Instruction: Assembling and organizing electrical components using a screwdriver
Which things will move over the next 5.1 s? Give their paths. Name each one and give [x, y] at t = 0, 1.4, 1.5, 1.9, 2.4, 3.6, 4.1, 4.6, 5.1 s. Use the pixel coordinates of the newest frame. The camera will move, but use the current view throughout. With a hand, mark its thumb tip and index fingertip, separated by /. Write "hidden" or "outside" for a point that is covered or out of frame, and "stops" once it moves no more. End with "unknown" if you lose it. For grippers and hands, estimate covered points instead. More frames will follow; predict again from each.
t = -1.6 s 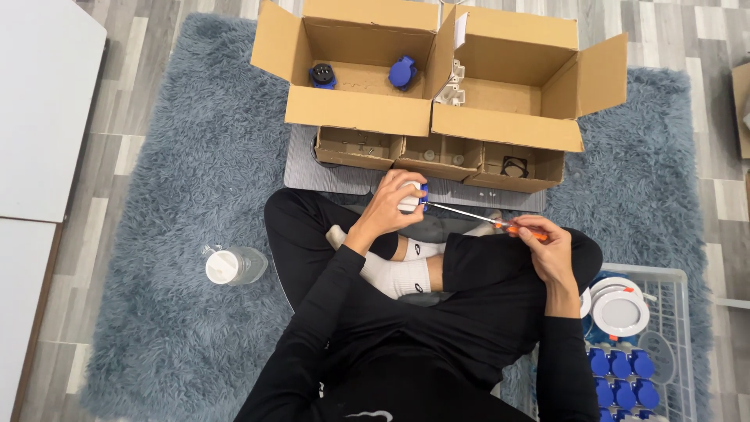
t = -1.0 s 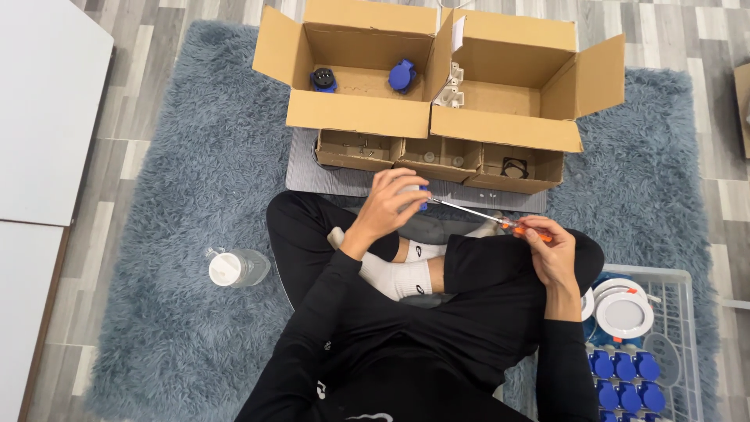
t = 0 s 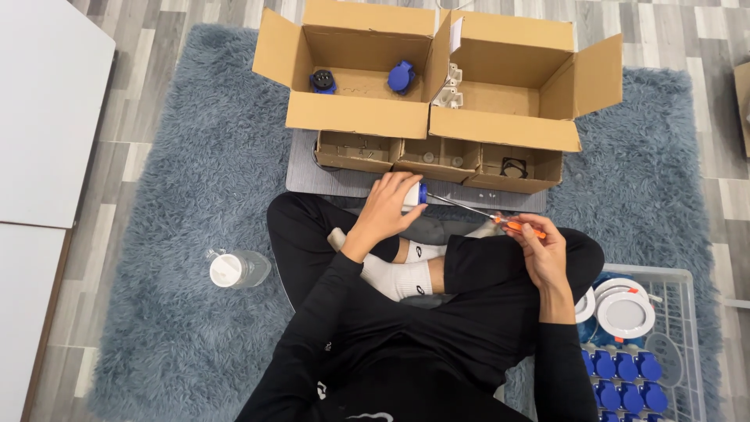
left hand: [422, 207]/[421, 177] [422, 207]/[423, 200] [421, 207]/[423, 200] [421, 207]/[424, 202] [419, 208]/[424, 202] [415, 209]/[418, 203] [421, 204]/[427, 199] [376, 156]/[371, 153] [414, 209]/[417, 177]
right hand: [526, 225]/[522, 215] [529, 223]/[525, 218] [528, 222]/[522, 217] [514, 229]/[514, 219] [515, 225]/[510, 219] [511, 234]/[507, 224] [518, 236]/[516, 225] stops

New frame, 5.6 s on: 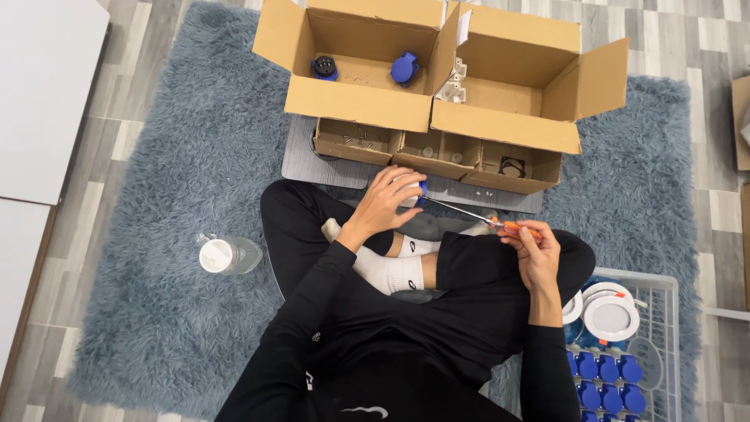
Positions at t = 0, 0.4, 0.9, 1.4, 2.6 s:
right hand: [525, 229]/[520, 221] [524, 228]/[519, 222] [513, 225]/[509, 220] [500, 236]/[505, 222] [507, 224]/[506, 217]

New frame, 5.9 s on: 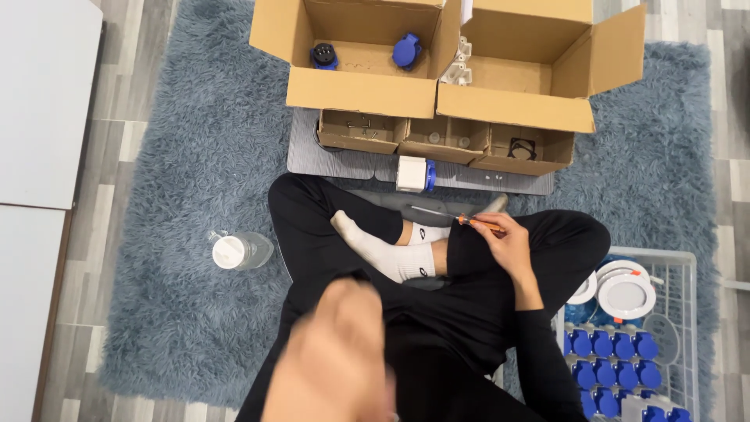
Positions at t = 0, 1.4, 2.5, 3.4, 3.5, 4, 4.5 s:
orange-handled screwdriver: [459, 218] [439, 219] [446, 213] stops
blue lidded socket with black core: [430, 176] [431, 177] [433, 200] [446, 212] [446, 210] [412, 180] [397, 171]
white socket housing: [411, 173] [423, 172] [434, 162] stops
black rubber gasket: hidden hidden hidden [470, 188] [475, 184] [533, 134] [533, 134]
left hand: [369, 351]/[370, 296] [421, 199]/[442, 169] [446, 220]/[448, 194] [459, 230]/[455, 207] [459, 227]/[454, 204] [423, 198]/[419, 154] [381, 172]/[396, 144]
right hand: [475, 226]/[477, 218] [437, 248]/[436, 241] [468, 208]/[465, 198] [473, 195]/[470, 196] [478, 192]/[474, 193] [569, 152]/[573, 136] [466, 217]/[465, 208]

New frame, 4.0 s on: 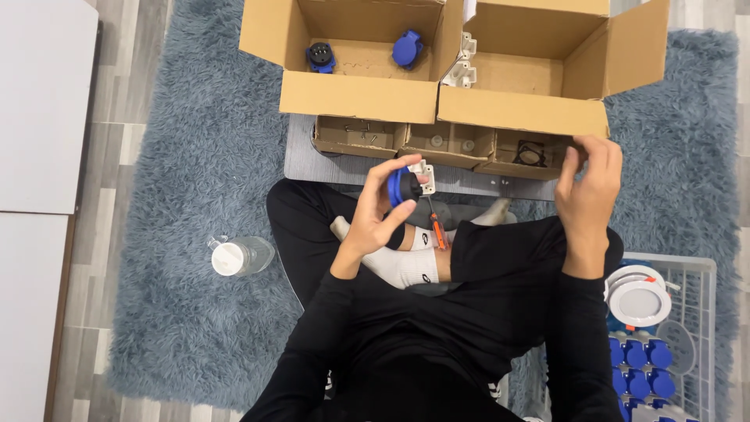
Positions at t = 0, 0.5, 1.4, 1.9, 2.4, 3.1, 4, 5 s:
orange-handled screwdriver: [435, 220] [435, 220] [471, 235] [463, 234] [462, 235] [438, 238] [442, 233] [436, 240]
blue lidded socket with black core: [402, 188] [386, 178] [367, 187] [376, 196] [377, 196] [371, 197] stops
left hand: [412, 208]/[406, 163] [366, 183]/[383, 151] [362, 183]/[375, 175] [398, 190]/[397, 188] [399, 186]/[394, 191] [390, 178]/[386, 193] stops
right hand: [572, 155]/[576, 138] [463, 219]/[463, 210] [486, 251]/[483, 237] [474, 247]/[475, 233] [471, 247]/[475, 233] [459, 256]/[447, 244] [451, 249]/[450, 230] [458, 254]/[446, 243]

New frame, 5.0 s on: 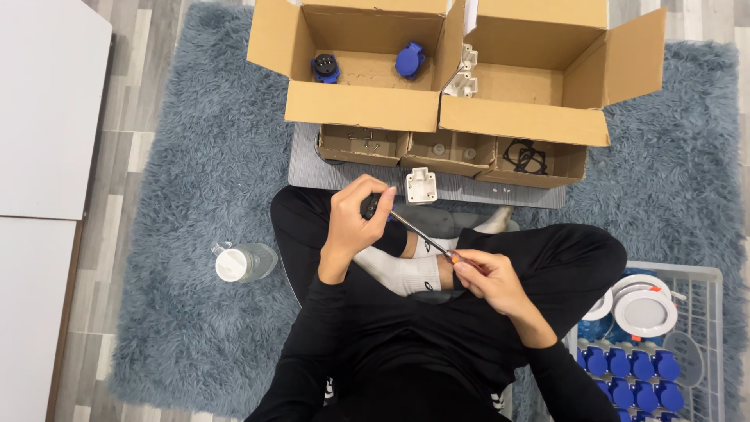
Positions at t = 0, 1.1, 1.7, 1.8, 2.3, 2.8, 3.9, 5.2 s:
orange-handled screwdriver: [439, 249] [440, 255] [441, 250] [436, 254] [443, 252] [447, 253] [432, 254] [418, 282]
blue lidded socket with black core: [373, 206] [376, 206] [371, 203] [371, 202] [372, 203] [374, 202] [374, 203] [391, 228]
left hand: [393, 187]/[389, 202] [399, 188]/[394, 202] [395, 187]/[390, 202] [395, 186]/[390, 201] [397, 186]/[389, 200] [397, 186]/[390, 200] [390, 190]/[381, 197] [414, 237]/[404, 215]
right hand: [462, 264]/[450, 253] [463, 265]/[441, 262] [455, 267]/[450, 250] [456, 267]/[441, 264] [457, 266]/[448, 252] [460, 268]/[454, 253] [452, 262]/[438, 269] outside

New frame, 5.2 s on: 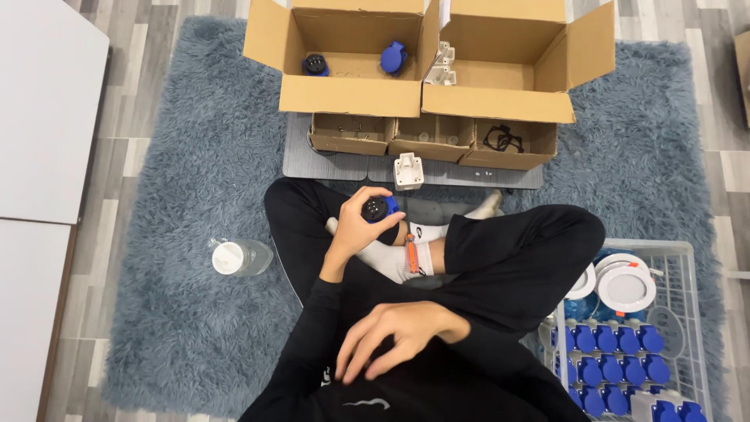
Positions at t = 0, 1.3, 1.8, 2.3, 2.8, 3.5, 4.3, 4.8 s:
blue lidded socket with black core: [379, 210] [387, 219] [391, 219] [393, 211] [404, 226] [403, 219] [413, 206] [410, 199]
left hand: [399, 218]/[390, 197] [387, 206]/[398, 201] [391, 207]/[402, 202] [376, 190]/[408, 192] [385, 199]/[410, 212] [391, 201]/[414, 202] [407, 212]/[419, 189] [407, 204]/[414, 183]
right hand: [372, 379]/[353, 379] [365, 369]/[350, 381] [399, 399]/[373, 412] [384, 239]/[393, 191] [402, 245]/[404, 209] [390, 232]/[405, 198] [426, 212]/[423, 198] [436, 214]/[435, 188]

